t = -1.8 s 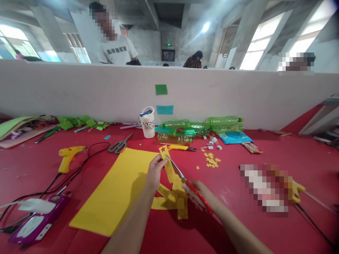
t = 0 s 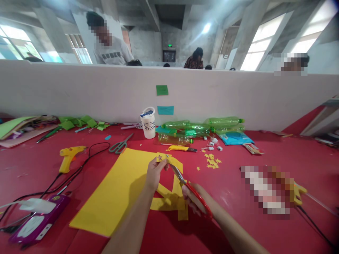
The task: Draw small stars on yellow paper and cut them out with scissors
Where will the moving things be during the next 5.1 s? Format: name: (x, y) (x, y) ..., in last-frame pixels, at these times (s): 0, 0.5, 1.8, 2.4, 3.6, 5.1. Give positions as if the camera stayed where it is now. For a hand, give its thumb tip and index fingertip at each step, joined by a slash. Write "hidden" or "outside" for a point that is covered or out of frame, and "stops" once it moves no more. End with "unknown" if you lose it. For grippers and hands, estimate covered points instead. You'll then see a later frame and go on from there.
yellow paper strip with star cutouts: (171, 161) (173, 161) (164, 166) (163, 164) (163, 164) (168, 166)
right hand: (170, 187)/(173, 198) (170, 187)/(176, 197) (171, 187)/(178, 198) (173, 190)/(182, 196) (176, 190)/(183, 197) (173, 187)/(176, 199)

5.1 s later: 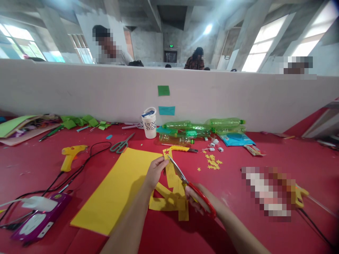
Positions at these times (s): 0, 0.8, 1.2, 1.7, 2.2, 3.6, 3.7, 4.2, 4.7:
red-handled scissors: (189, 184) (189, 183) (191, 183) (193, 184) (194, 177) (192, 184) stops
yellow paper strip with star cutouts: (169, 167) (169, 167) (165, 168) (166, 166) (170, 160) stops
left hand: (157, 161)/(155, 168) (157, 162)/(155, 167) (156, 161)/(155, 165) (157, 160)/(156, 166) (153, 158)/(155, 160) (153, 160)/(156, 167) stops
right hand: (174, 188)/(176, 200) (174, 186)/(179, 198) (175, 186)/(181, 197) (178, 191)/(185, 196) (181, 180)/(183, 192) (174, 191)/(183, 196) (174, 192)/(183, 196) (176, 193)/(182, 198) (177, 190)/(182, 200)

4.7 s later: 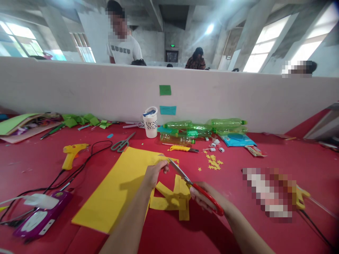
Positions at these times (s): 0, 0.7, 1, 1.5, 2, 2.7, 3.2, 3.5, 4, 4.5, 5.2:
yellow paper strip with star cutouts: (168, 159) (168, 160) (168, 160) (168, 159) (169, 155) (170, 155) (170, 155) (170, 155) (168, 156) (159, 152) (161, 153)
right hand: (179, 189)/(184, 200) (180, 190)/(186, 200) (179, 190)/(186, 200) (180, 190)/(186, 200) (176, 188)/(179, 198) (175, 188)/(177, 197) (175, 187)/(177, 197) (175, 187)/(176, 197) (174, 186)/(177, 197) (176, 189)/(182, 198) (179, 189)/(185, 198)

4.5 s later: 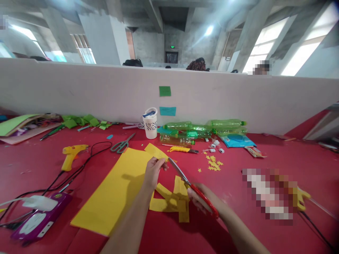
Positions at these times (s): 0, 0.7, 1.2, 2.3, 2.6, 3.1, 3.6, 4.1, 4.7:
yellow paper strip with star cutouts: (159, 153) (161, 154) (166, 150) (168, 151) (169, 151) (170, 152) (170, 153) (163, 152) (161, 153)

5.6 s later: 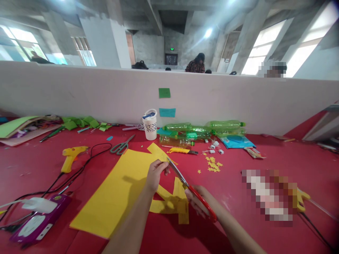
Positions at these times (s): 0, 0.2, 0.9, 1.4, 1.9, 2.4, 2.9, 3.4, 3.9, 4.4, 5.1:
yellow paper strip with star cutouts: (160, 155) (162, 152) (165, 154) (169, 152) (176, 157) (177, 157) (177, 157) (177, 158) (178, 161) stops
right hand: (172, 190)/(179, 201) (173, 190)/(180, 200) (177, 194)/(182, 203) (175, 194)/(183, 200) (177, 194)/(183, 202) stops

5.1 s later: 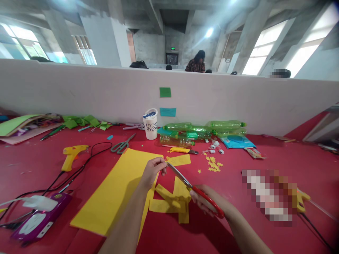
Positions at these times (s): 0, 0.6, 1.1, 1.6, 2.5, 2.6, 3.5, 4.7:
red-handled scissors: (193, 188) (192, 187) (190, 187) (190, 188) (190, 187) (190, 187) (190, 187) (208, 170)
yellow paper strip with star cutouts: (178, 161) (175, 153) (171, 152) (172, 154) (170, 154) (170, 154) (167, 166) (184, 185)
left hand: (155, 164)/(155, 168) (155, 163)/(155, 169) (155, 162)/(156, 168) (156, 163)/(156, 169) (155, 162)/(156, 169) (155, 162)/(156, 169) (154, 163)/(155, 169) (173, 179)/(171, 184)
right hand: (178, 192)/(184, 203) (178, 193)/(184, 201) (176, 192)/(180, 202) (177, 193)/(180, 202) (175, 191)/(179, 203) (175, 191)/(179, 203) (174, 190)/(179, 201) (194, 175)/(198, 178)

